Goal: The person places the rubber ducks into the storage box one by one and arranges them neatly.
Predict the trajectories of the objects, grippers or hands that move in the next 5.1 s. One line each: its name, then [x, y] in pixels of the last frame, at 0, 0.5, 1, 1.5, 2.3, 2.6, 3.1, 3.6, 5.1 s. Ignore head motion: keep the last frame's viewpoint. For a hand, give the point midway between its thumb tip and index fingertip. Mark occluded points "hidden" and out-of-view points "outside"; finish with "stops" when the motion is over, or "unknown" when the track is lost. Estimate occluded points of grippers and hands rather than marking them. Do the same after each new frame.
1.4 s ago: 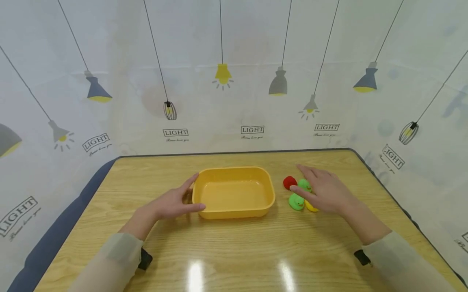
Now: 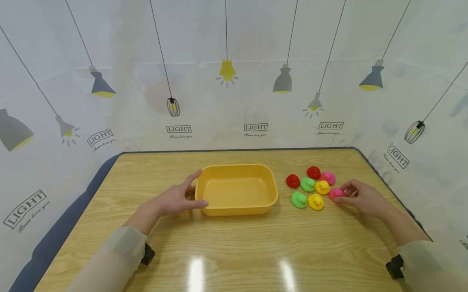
pink rubber duck: [336, 195] [337, 194] [324, 184] [287, 177] [238, 182] [229, 183] [217, 185] [213, 186] [211, 185]
right hand: [333, 193] [332, 192] [321, 184] [285, 178] [239, 182] [230, 183] [217, 184] stops

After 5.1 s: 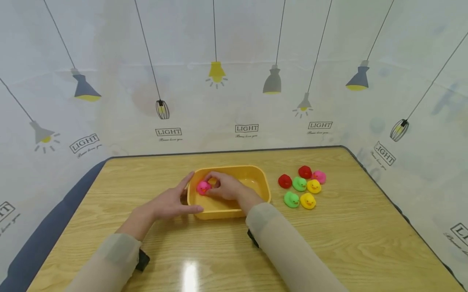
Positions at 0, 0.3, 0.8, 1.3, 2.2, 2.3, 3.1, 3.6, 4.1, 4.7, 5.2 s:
yellow rubber duck: [308, 201] [308, 201] [308, 201] [308, 201] [308, 201] [308, 201] [308, 201] [308, 201] [307, 202] [309, 199] [299, 190]
right hand: [206, 186] [206, 186] [209, 185] [228, 183] [290, 185] [295, 187] [309, 199] [306, 198] [306, 199] [308, 198] [299, 190]

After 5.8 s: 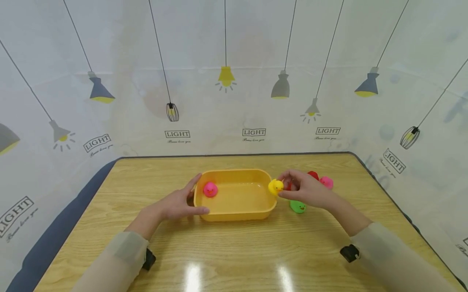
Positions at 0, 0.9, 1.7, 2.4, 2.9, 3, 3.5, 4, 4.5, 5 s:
yellow rubber duck: [276, 187] [242, 182] [226, 191] stops
right hand: [277, 187] [244, 181] [227, 188] [227, 190] [228, 188] stops

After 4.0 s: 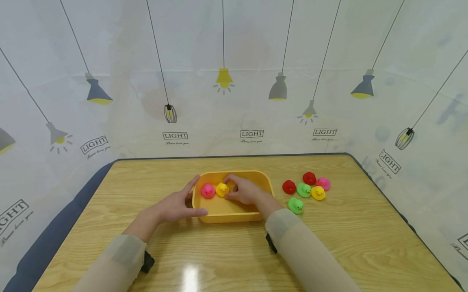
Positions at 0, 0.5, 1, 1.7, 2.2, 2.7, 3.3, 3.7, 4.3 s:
right hand: [225, 188] [225, 189] [226, 187] [243, 180] [265, 183] [288, 193] [301, 203] stops

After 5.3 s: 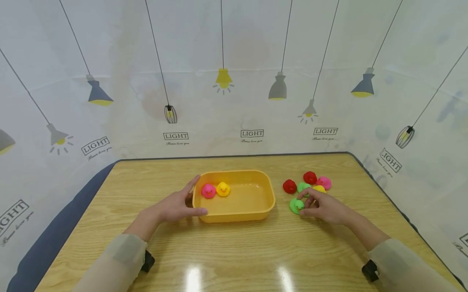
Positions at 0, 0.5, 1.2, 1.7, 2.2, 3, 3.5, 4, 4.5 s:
green rubber duck: [297, 206] [294, 200] [267, 186] [245, 183] [236, 186] stops
right hand: [296, 204] [295, 199] [268, 186] [247, 183] [238, 184] stops

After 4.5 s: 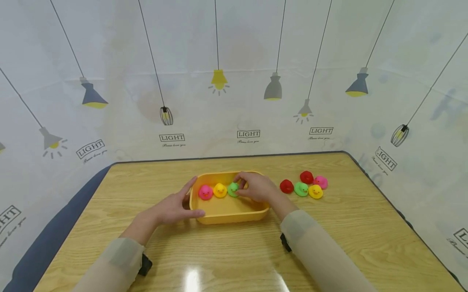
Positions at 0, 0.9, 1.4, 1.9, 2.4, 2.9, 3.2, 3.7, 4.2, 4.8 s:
yellow rubber duck: [315, 191] [315, 191] [315, 191] [315, 191] [315, 191] [315, 191] [314, 191] [313, 191] [316, 194] [306, 196]
right hand: [236, 187] [252, 178] [281, 185] [308, 192] [319, 192] [315, 190] [313, 189] [313, 190] [314, 193] [306, 194]

